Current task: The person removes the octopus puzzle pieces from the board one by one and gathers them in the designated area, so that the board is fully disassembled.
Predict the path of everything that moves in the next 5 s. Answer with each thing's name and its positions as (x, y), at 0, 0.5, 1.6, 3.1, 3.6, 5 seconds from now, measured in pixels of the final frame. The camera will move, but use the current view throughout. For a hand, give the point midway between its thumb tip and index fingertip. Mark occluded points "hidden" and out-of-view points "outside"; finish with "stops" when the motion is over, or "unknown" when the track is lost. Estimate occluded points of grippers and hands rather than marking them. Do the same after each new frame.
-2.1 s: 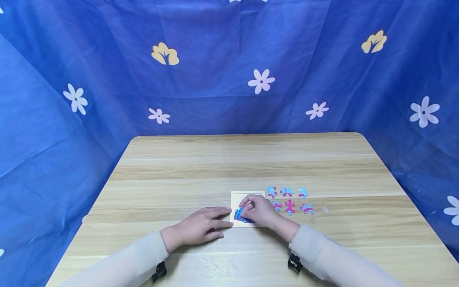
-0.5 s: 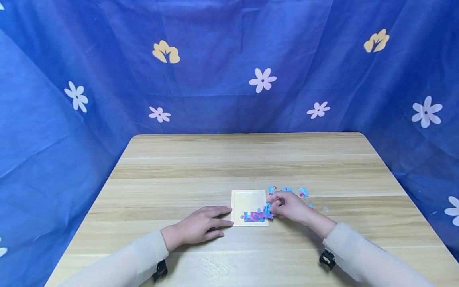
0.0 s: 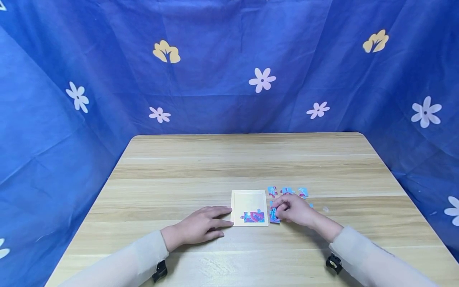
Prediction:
right hand: (263, 213) (265, 215) (263, 214) (235, 215) stops

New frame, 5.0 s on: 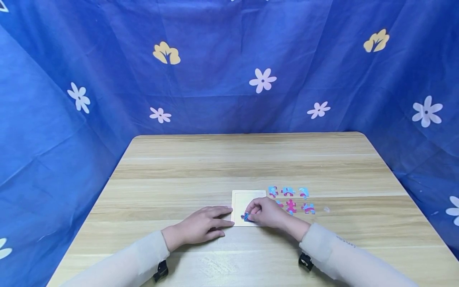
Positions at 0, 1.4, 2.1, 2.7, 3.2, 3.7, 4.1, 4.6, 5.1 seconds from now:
blue and pink edge puzzle piece: (248, 217) (265, 212) (281, 219) (291, 224) stops
right hand: (236, 218) (255, 209) (270, 216) (280, 223) (281, 224) (282, 221) (279, 217) (267, 211) (253, 212)

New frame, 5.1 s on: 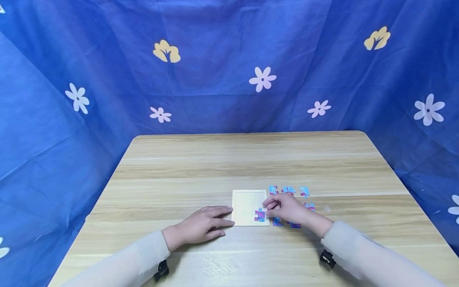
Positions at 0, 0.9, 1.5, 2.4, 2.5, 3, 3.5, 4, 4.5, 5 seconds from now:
pink and blue corner puzzle piece: (260, 216) (260, 216) (260, 216) (271, 210) (274, 210) (289, 212) (301, 218) (311, 222) stops
right hand: (253, 212) (248, 214) (249, 212) (261, 204) (264, 204) (278, 208) (290, 214) (300, 217) stops

